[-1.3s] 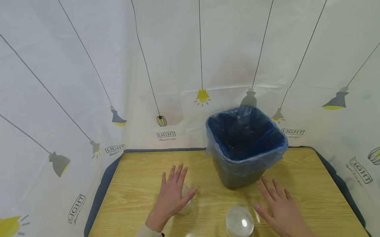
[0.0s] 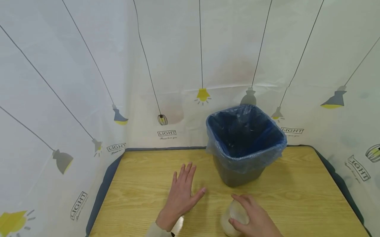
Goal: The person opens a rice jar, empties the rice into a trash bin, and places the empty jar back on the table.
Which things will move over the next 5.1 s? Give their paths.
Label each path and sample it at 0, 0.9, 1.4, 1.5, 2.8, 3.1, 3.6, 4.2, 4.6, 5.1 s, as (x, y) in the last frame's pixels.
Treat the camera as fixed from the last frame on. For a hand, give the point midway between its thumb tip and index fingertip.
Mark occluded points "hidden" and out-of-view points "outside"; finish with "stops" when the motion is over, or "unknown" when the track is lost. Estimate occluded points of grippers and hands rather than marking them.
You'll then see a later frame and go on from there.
clear plastic rice jar: (234, 219) (234, 198) (232, 198) (231, 198) (224, 194) stops
clear round jar lid: (241, 211) (248, 191) (245, 190) (244, 190) (237, 185) (236, 185) (234, 186) stops
left hand: (200, 174) (228, 195) (230, 194) (229, 194) (225, 188) (225, 189) (227, 190) stops
right hand: (228, 203) (238, 181) (235, 181) (234, 181) (229, 175) (228, 176) (227, 177) (227, 179) (228, 179) (228, 181)

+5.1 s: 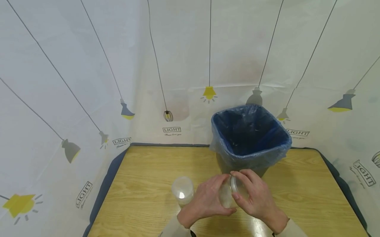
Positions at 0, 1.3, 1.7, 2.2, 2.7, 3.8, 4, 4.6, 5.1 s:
left hand: (231, 189) (231, 189) (230, 192) (231, 185) (228, 184) (230, 187) (230, 189) (225, 184) (225, 183)
right hand: (231, 179) (231, 184) (230, 187) (233, 183) (233, 174) (234, 175) (233, 179) (233, 173) (231, 177)

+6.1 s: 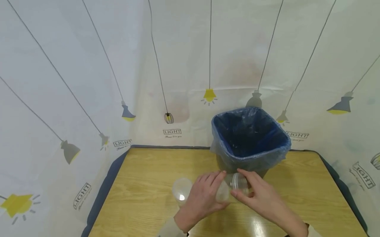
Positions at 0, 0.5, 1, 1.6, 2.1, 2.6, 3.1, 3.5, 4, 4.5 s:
right hand: (233, 177) (233, 184) (233, 187) (233, 174) (231, 185) (238, 173) (233, 178) (232, 184) (237, 174) (233, 182)

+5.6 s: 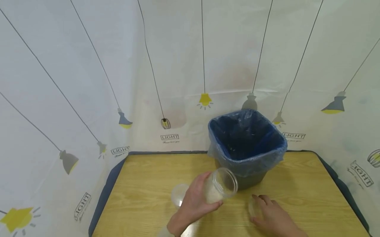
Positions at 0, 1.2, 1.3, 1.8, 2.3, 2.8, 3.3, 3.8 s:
clear plastic rice jar: (218, 186) (212, 181) (211, 180) (206, 171) (199, 163) (201, 145) (207, 138) (206, 137)
clear round jar lid: (257, 209) (260, 221) stops
left hand: (216, 184) (211, 178) (209, 176) (205, 169) (198, 160) (198, 145) (205, 138) (206, 136)
right hand: (248, 203) (283, 162) (288, 152) (280, 133) (276, 137) stops

